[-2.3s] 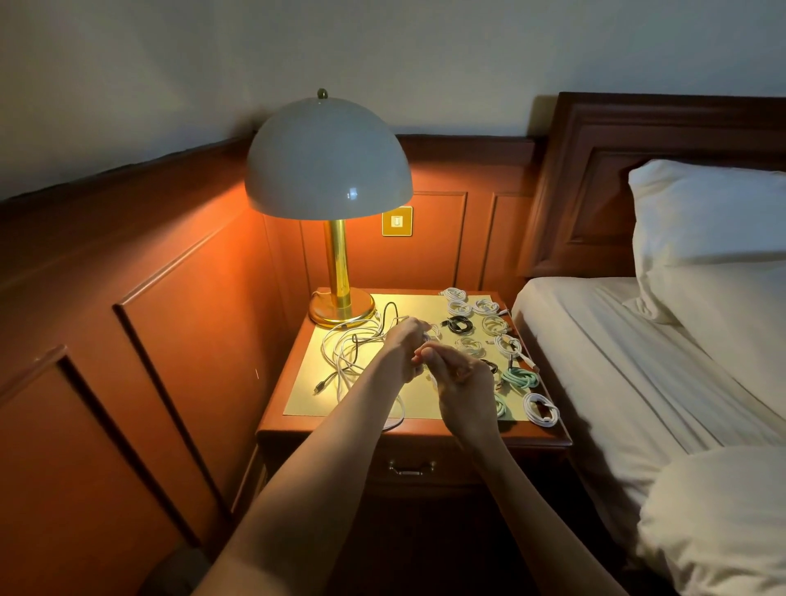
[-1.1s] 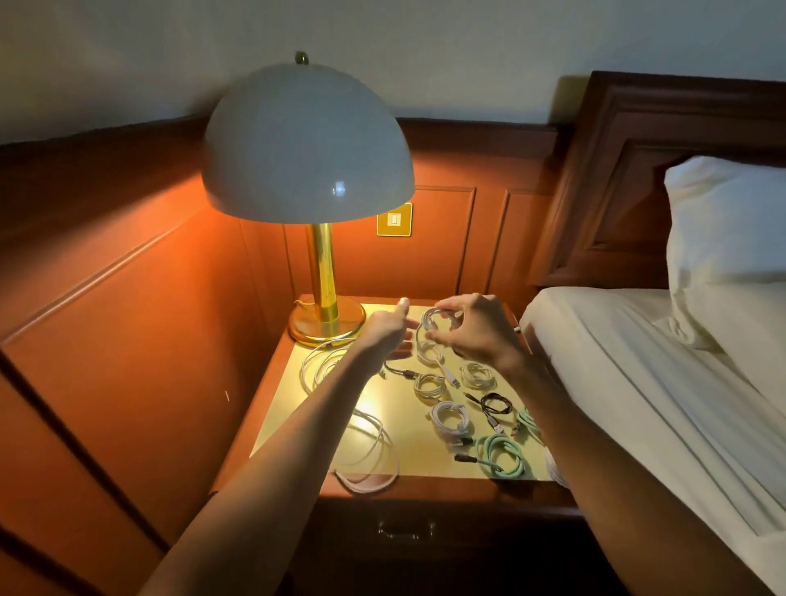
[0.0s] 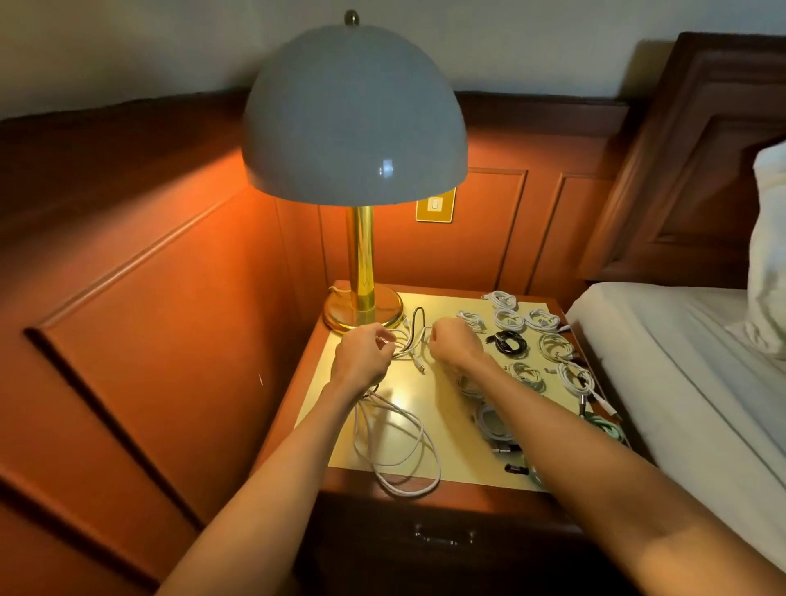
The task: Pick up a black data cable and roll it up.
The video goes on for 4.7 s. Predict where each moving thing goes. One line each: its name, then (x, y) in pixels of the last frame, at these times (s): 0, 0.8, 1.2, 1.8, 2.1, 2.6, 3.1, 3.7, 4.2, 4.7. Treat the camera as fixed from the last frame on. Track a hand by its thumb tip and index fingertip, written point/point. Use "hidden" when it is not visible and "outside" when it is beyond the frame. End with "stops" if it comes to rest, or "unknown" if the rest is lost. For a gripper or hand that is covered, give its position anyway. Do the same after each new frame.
black data cable: (414, 329) (562, 242) (510, 232) outside hidden outside hidden hidden hidden outside
left hand: (393, 342)/(394, 338) (473, 285)/(482, 287) (486, 185)/(481, 193) (554, 493)/(546, 424) (503, 409)/(492, 379) (357, 325)/(388, 333) (542, 426)/(567, 441) (493, 538)/(504, 504) (465, 475)/(545, 472) (501, 559)/(522, 569)
right hand: (443, 342)/(437, 349) (589, 207)/(572, 211) (441, 270)/(439, 280) (523, 279)/(502, 298) (557, 300)/(531, 317) (574, 572)/(562, 561) (648, 434)/(589, 365) (528, 490)/(510, 475) (498, 549)/(471, 555) (517, 590)/(523, 575)

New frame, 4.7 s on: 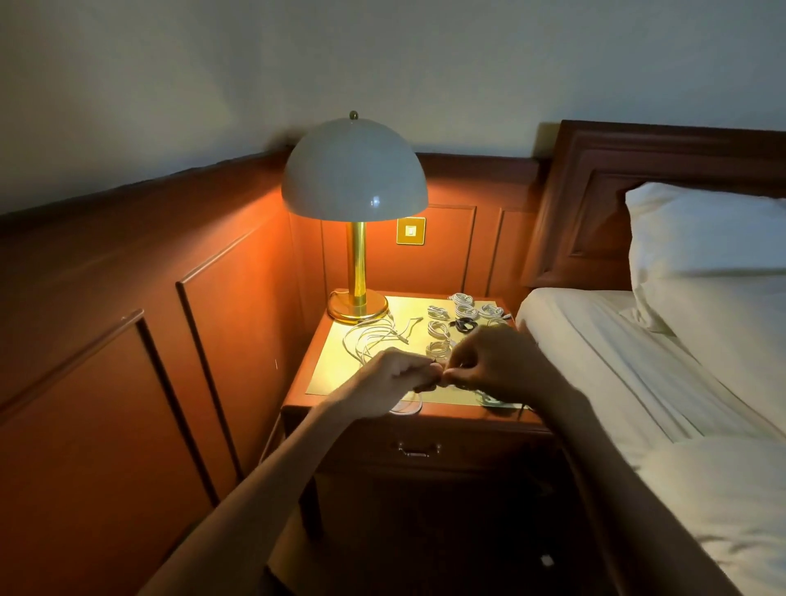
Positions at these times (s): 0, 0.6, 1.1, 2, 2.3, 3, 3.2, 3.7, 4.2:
black data cable: (443, 372) (423, 384) (438, 352) (440, 349) (431, 354) (446, 356) (445, 361) (439, 377) (438, 377)
left hand: (435, 371)/(446, 379) (426, 329)/(434, 325) (422, 317)/(442, 323) (424, 326)/(437, 353) (420, 326)/(438, 348) (436, 324)/(435, 359) (436, 333)/(437, 366) (436, 345)/(432, 375) (425, 344)/(431, 373)
right hand: (440, 375)/(444, 374) (424, 396)/(416, 405) (453, 360)/(441, 367) (452, 335)/(432, 344) (442, 343)/(436, 347) (462, 348)/(443, 350) (443, 361)/(445, 353) (437, 375)/(441, 362) (447, 355)/(444, 346)

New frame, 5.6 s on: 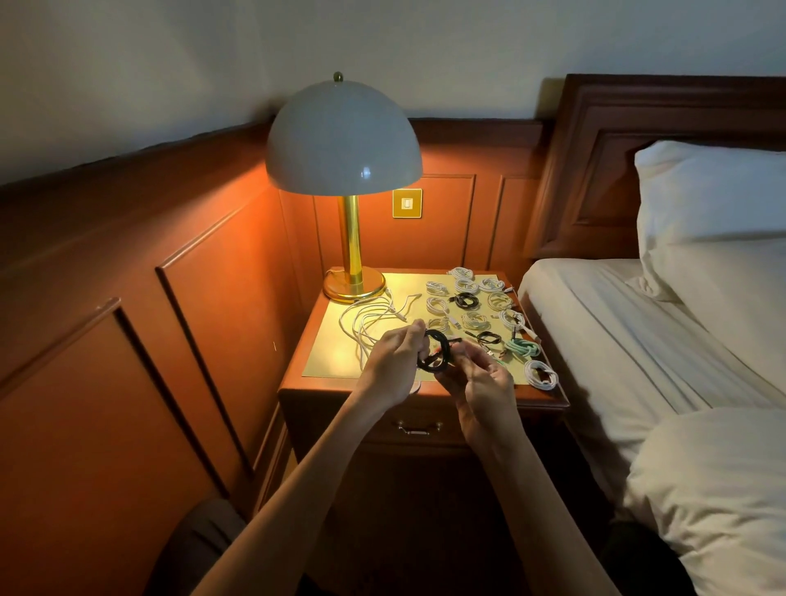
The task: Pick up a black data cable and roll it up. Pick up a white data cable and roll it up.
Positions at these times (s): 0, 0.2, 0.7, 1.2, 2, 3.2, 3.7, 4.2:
black data cable: (434, 351) (433, 348) (423, 353) (429, 353) (416, 338) (435, 329) (430, 258) (427, 279)
white data cable: (370, 323) (370, 323) (370, 323) (370, 323) (370, 323) (370, 323) (370, 323) (384, 297)
left hand: (421, 316)/(425, 355) (420, 318)/(419, 357) (410, 323)/(419, 354) (417, 327)/(427, 357) (420, 309)/(411, 333) (429, 292)/(429, 322) (391, 287)/(390, 293) (403, 297)/(397, 298)
right hand: (455, 350)/(452, 342) (450, 350)/(434, 343) (438, 351)/(422, 350) (437, 334)/(438, 332) (432, 349)/(415, 369) (440, 325)/(447, 313) (434, 258)/(440, 259) (439, 275)/(442, 273)

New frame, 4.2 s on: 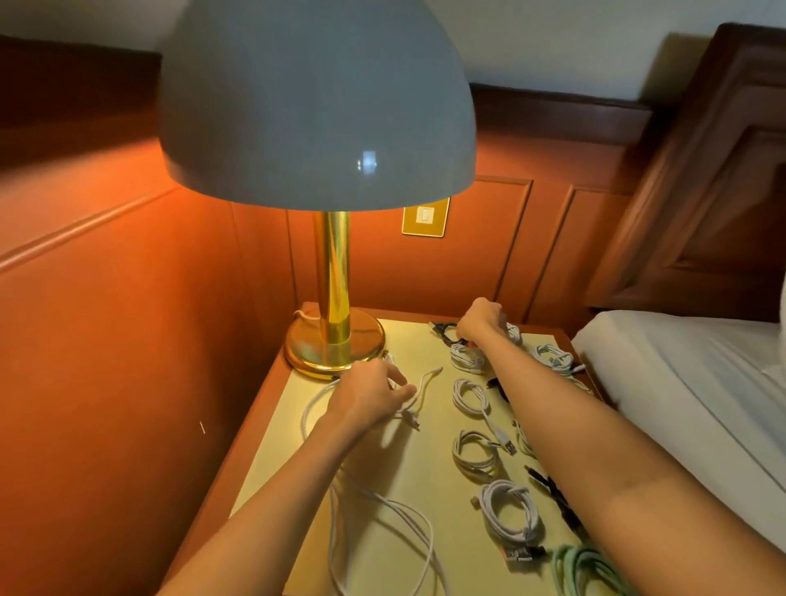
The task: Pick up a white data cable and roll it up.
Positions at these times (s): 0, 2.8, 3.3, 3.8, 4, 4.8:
black data cable: (448, 333) (495, 405) stops
left hand: (416, 381)/(405, 378) (434, 217)/(443, 289) unknown
right hand: (470, 331)/(473, 329) (771, 209)/(658, 235) unknown

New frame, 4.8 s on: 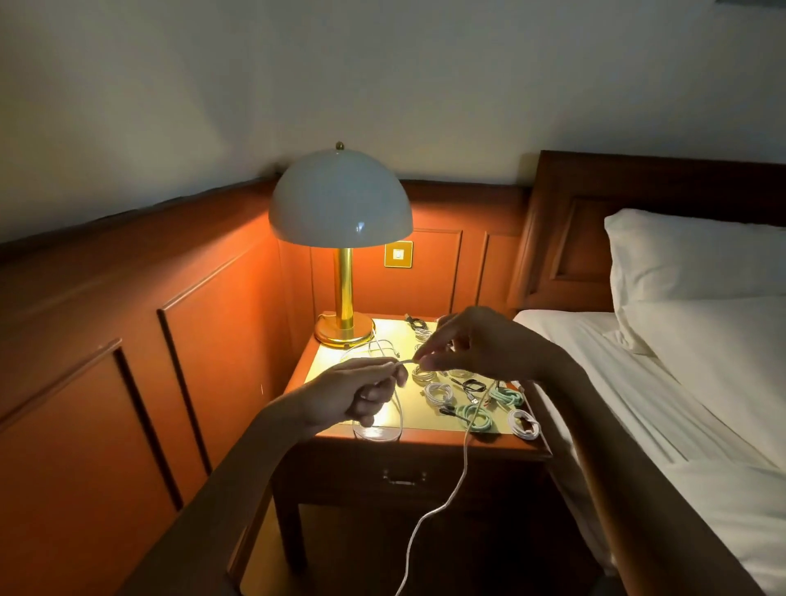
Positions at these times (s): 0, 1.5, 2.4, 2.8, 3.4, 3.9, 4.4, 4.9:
white data cable: (473, 415) (426, 404) (416, 420) (393, 383) (404, 357) (433, 429) (420, 426) (422, 423)
left hand: (402, 368)/(407, 393) (422, 397)/(428, 406) (414, 409)/(430, 427) (397, 364)/(409, 368) (389, 339)/(408, 333) (431, 417)/(433, 440) (425, 407)/(433, 427) (421, 390)/(420, 427)
right hand: (424, 360)/(413, 353) (414, 420)/(418, 417) (453, 380)/(455, 386) (401, 433)/(393, 431) (426, 384)/(412, 383) (432, 434)/(434, 407) (435, 416)/(431, 407) (429, 408)/(425, 404)

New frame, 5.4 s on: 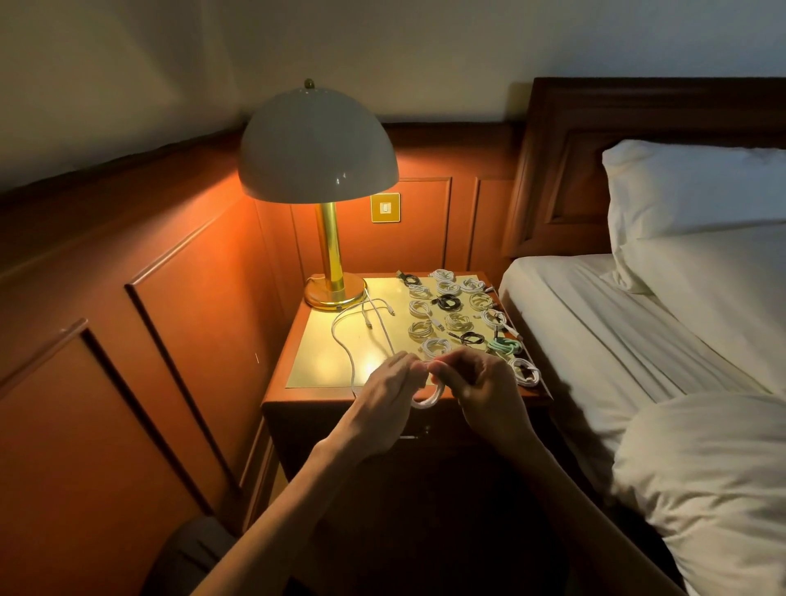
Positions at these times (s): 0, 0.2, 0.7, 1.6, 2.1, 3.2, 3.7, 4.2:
white data cable: (427, 388) (427, 387) (447, 382) (420, 365) (409, 374) (401, 349) (412, 362) (413, 370)
left hand: (421, 359)/(423, 391) (424, 362)/(421, 388) (442, 353)/(441, 377) (420, 339)/(421, 350) (411, 341)/(416, 364) (391, 319)/(385, 354) (405, 334)/(414, 353) (404, 340)/(401, 353)
right hand: (431, 367)/(431, 364) (433, 364)/(431, 366) (452, 357)/(448, 353) (418, 357)/(413, 362) (411, 361)/(412, 334) (452, 374)/(444, 358) (431, 357)/(420, 350) (433, 364)/(409, 363)

